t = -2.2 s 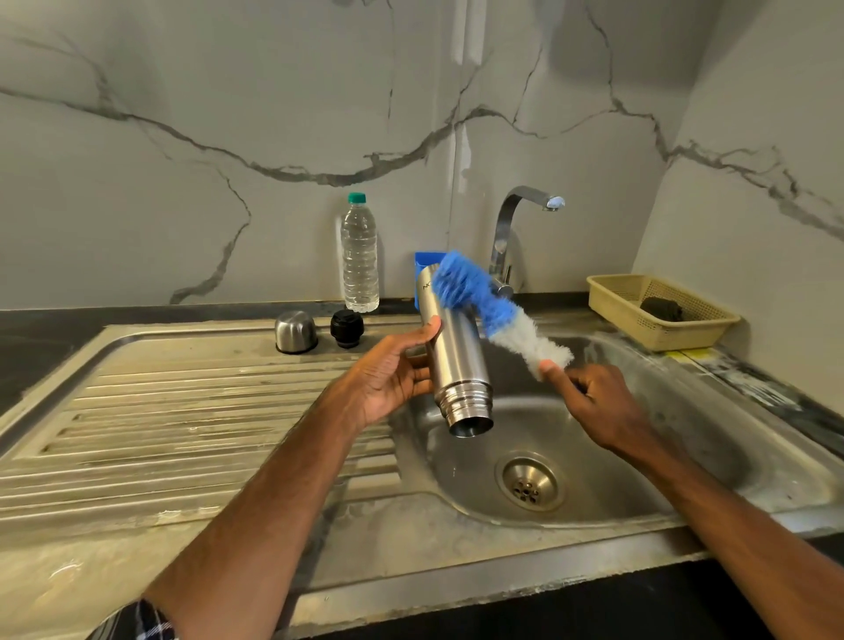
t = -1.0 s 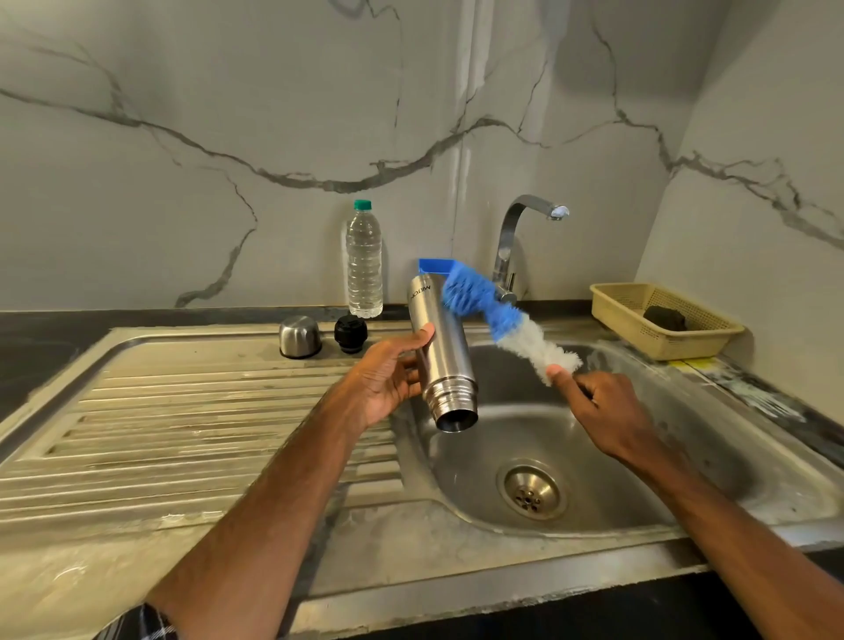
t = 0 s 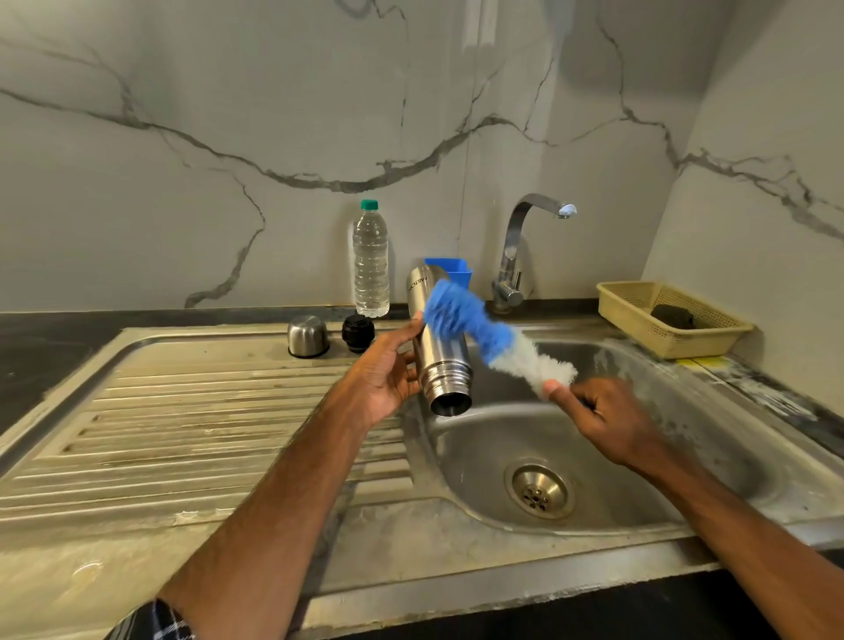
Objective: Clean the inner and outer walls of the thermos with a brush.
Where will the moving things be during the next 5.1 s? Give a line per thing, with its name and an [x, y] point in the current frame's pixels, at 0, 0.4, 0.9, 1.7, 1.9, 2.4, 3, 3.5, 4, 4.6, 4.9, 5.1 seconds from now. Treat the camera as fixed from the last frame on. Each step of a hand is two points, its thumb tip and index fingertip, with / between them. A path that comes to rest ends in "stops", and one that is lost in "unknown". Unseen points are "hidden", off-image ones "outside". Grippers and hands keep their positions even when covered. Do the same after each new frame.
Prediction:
stainless steel thermos: [438, 343] [431, 332] [416, 326] [418, 312] [424, 316] [431, 320] [429, 316] [433, 322] [451, 331] [472, 348] [483, 354] [489, 357]
blue and white bottle brush: [508, 348] [512, 342] [510, 357] [521, 355] [526, 355] [545, 356] [528, 383] [533, 369] [541, 346] [537, 345] [551, 330] [555, 327]
left hand: [433, 327]/[434, 339] [426, 319]/[427, 332] [411, 311]/[416, 323] [407, 297]/[417, 311] [425, 301]/[431, 313] [430, 311]/[429, 321] [428, 310]/[433, 321] [430, 312]/[437, 323] [446, 317]/[446, 329] [469, 337]/[463, 346] [490, 341]/[481, 353] [492, 345]/[484, 358]
right hand: [545, 383]/[577, 428] [551, 383]/[583, 428] [550, 392]/[584, 433] [559, 384]/[596, 430] [564, 384]/[602, 428] [587, 390]/[622, 434] [575, 400]/[613, 443] [577, 395]/[617, 439] [578, 385]/[610, 433] [575, 382]/[599, 429] [584, 375]/[604, 422] [585, 371]/[605, 418]

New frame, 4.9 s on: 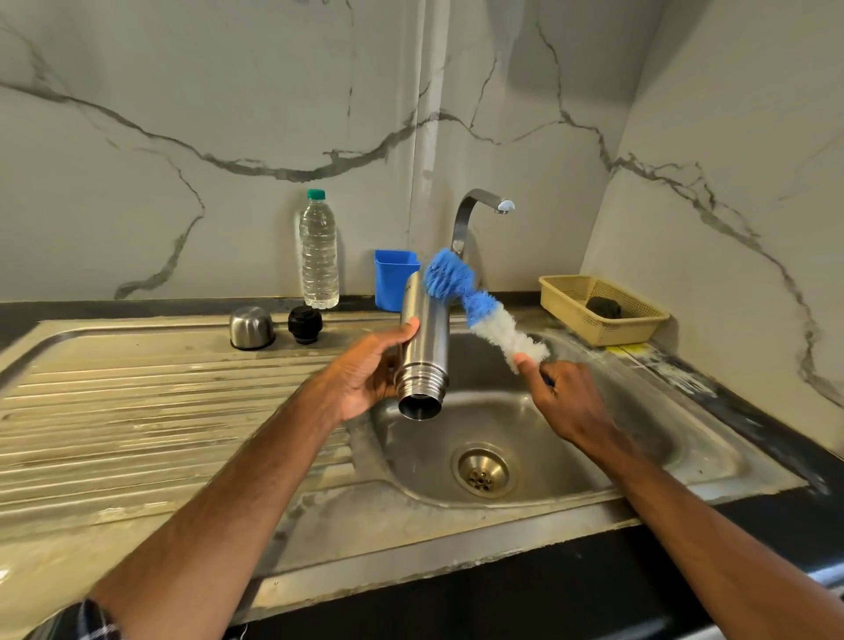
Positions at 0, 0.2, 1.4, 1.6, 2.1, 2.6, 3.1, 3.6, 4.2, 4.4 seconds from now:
stainless steel thermos: [425, 342] [431, 345] [435, 354] [433, 351] [420, 338] [409, 326] [397, 324] [378, 317] stops
blue and white bottle brush: [491, 319] [494, 316] [498, 313] [491, 319] [489, 319] [484, 326] [478, 342] [473, 355] [481, 343] [481, 346]
left hand: [429, 329]/[425, 342] [431, 333]/[427, 347] [429, 341]/[431, 351] [428, 339]/[429, 349] [413, 326]/[414, 333] [400, 314]/[401, 326] [392, 313]/[396, 322] [370, 306]/[381, 314] [374, 299]/[381, 313] [382, 301]/[385, 314]
right hand: [520, 360]/[537, 404] [521, 357]/[538, 400] [527, 353]/[547, 396] [522, 359]/[545, 401] [518, 361]/[541, 404] [517, 366]/[543, 411] [513, 372]/[545, 415] [512, 377]/[547, 418] [517, 371]/[553, 413] [518, 374]/[556, 415]

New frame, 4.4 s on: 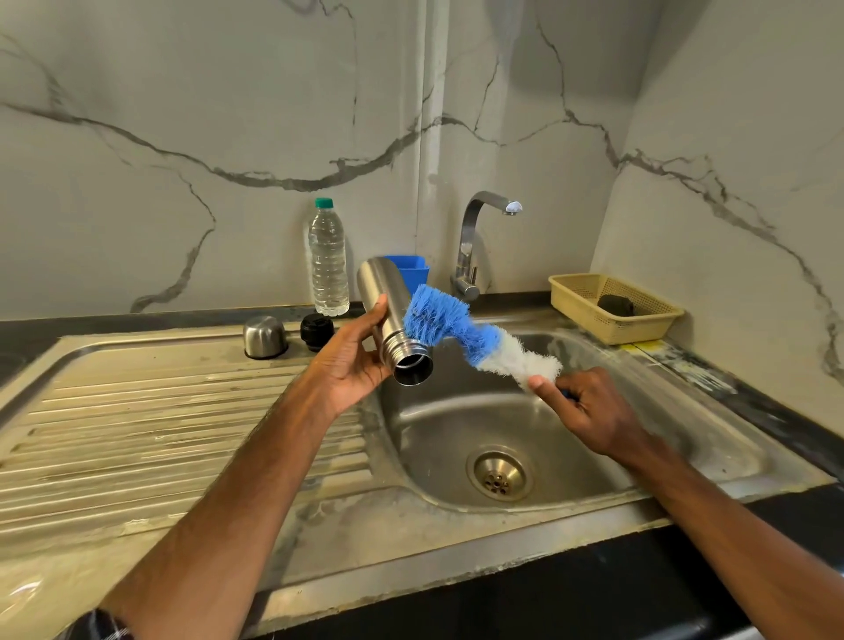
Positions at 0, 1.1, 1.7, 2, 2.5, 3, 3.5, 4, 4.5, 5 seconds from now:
stainless steel thermos: [393, 318] [413, 320] [434, 339] [447, 348] [447, 354] [451, 353] [435, 343] [416, 327] [406, 324] [401, 317]
blue and white bottle brush: [493, 348] [502, 334] [510, 319] [506, 319] [510, 316] [519, 310] [513, 313] [496, 335] [489, 354] [486, 359]
left hand: [393, 307]/[396, 319] [402, 316]/[409, 320] [428, 332]/[427, 338] [437, 341]/[444, 346] [432, 339]/[444, 350] [442, 337]/[447, 347] [430, 324]/[432, 332] [397, 309]/[411, 324] [403, 317]/[408, 325] [402, 323]/[402, 329]
right hand: [533, 376]/[573, 416] [534, 369]/[566, 413] [540, 362]/[563, 403] [540, 362]/[563, 403] [542, 357]/[569, 401] [546, 353]/[574, 397] [542, 362]/[567, 405] [529, 371]/[561, 416] [527, 381]/[562, 421] [527, 383]/[564, 420]

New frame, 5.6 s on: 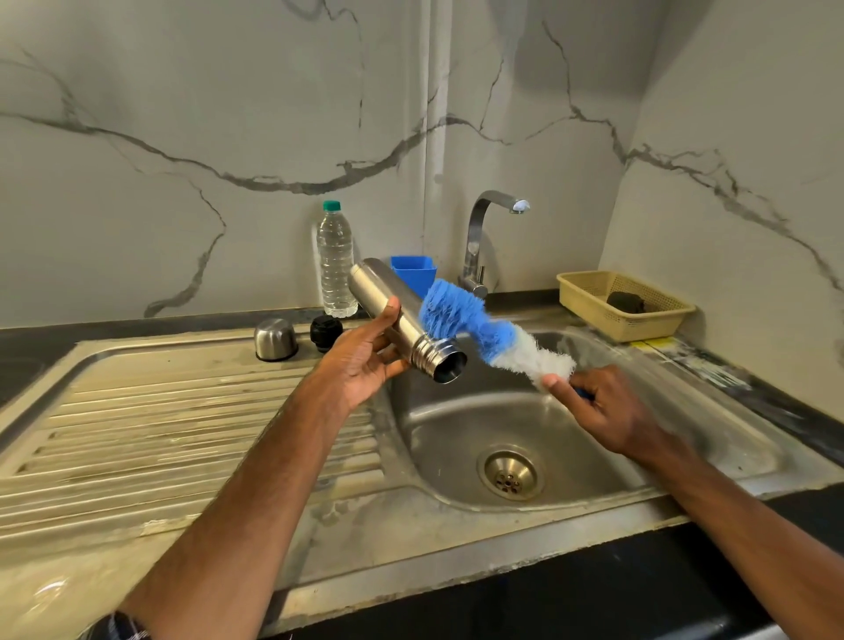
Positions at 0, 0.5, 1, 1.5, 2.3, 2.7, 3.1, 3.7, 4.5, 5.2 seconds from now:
stainless steel thermos: [405, 319] [396, 302] [394, 301] [413, 306] [443, 333] [453, 340] [455, 350] [453, 343] [421, 319] [401, 312]
blue and white bottle brush: [508, 344] [507, 356] [510, 356] [515, 336] [513, 324] [519, 311] [515, 318] [521, 313] [513, 325] [505, 339]
left hand: [404, 309]/[403, 321] [392, 300]/[395, 307] [383, 297]/[392, 307] [396, 301]/[410, 306] [432, 323]/[440, 327] [444, 328]/[442, 331] [452, 334]/[449, 340] [440, 332]/[449, 338] [408, 307]/[417, 315] [386, 305]/[403, 310]
right hand: [548, 375]/[582, 415] [545, 377]/[580, 417] [546, 377]/[582, 414] [551, 367]/[583, 410] [550, 359]/[580, 404] [554, 356]/[583, 400] [549, 359]/[576, 401] [555, 354]/[586, 396] [545, 365]/[579, 409] [541, 372]/[574, 414]

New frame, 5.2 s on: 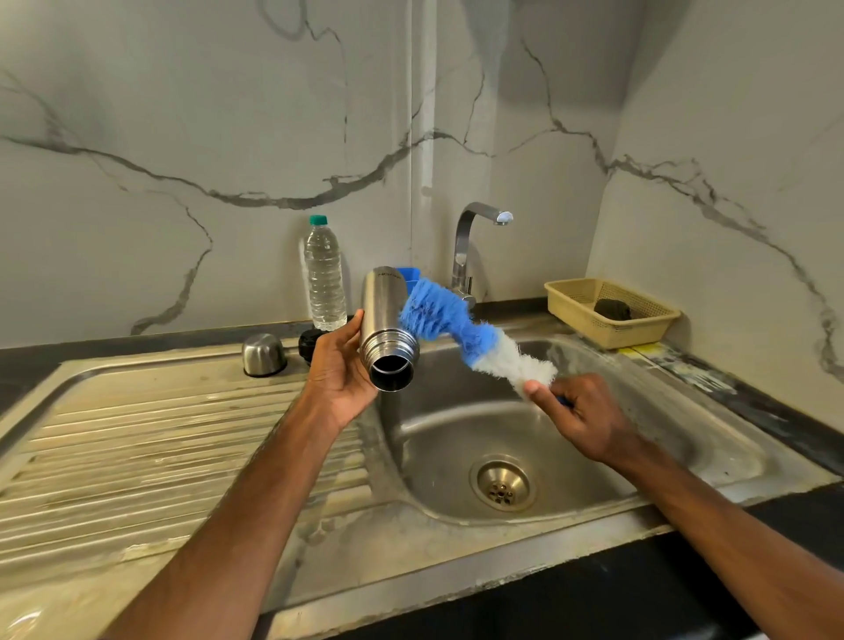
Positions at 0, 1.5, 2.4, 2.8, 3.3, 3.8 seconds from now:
stainless steel thermos: [388, 325] [408, 326] [387, 333] [385, 337] [381, 324] [379, 321]
blue and white bottle brush: [491, 350] [518, 307] [502, 316] stops
left hand: [372, 318]/[390, 323] [416, 363]/[398, 280] [396, 373]/[381, 298] [394, 374]/[382, 300] [389, 366]/[371, 283] [379, 363]/[366, 286]
right hand: [527, 382]/[561, 423] [545, 352]/[573, 404] [536, 358]/[561, 408] [533, 364]/[559, 412] [532, 365]/[557, 413] [529, 369]/[548, 414]

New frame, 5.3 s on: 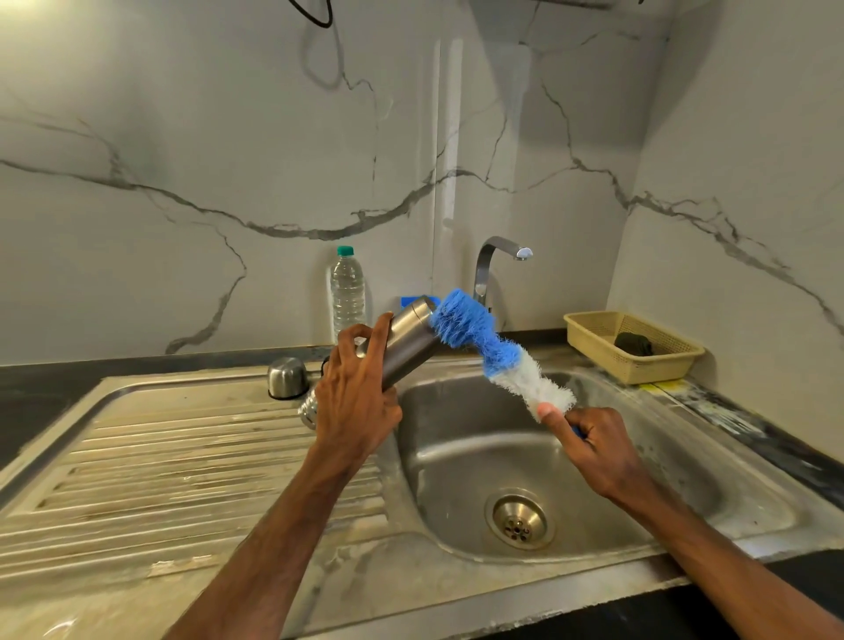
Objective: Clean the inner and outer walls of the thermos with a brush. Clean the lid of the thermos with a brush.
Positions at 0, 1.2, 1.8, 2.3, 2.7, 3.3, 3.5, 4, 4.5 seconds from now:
stainless steel thermos: [394, 352] [411, 343] [396, 341] [391, 348] [384, 310] [378, 312] [375, 316] stops
blue and white bottle brush: [510, 366] [523, 346] [474, 345] [446, 285] [440, 329] stops
left hand: [394, 396]/[380, 316] [413, 393]/[392, 312] [394, 387]/[382, 308] [378, 384]/[385, 309] [409, 349]/[361, 293] [402, 325]/[365, 295] [400, 328]/[362, 303] [396, 335]/[357, 310] [352, 386]/[337, 361]
right hand: [543, 407]/[575, 453] [553, 391]/[582, 439] [523, 375]/[508, 411] [488, 338]/[469, 355] [468, 374]/[451, 391] [468, 381]/[461, 390] stops

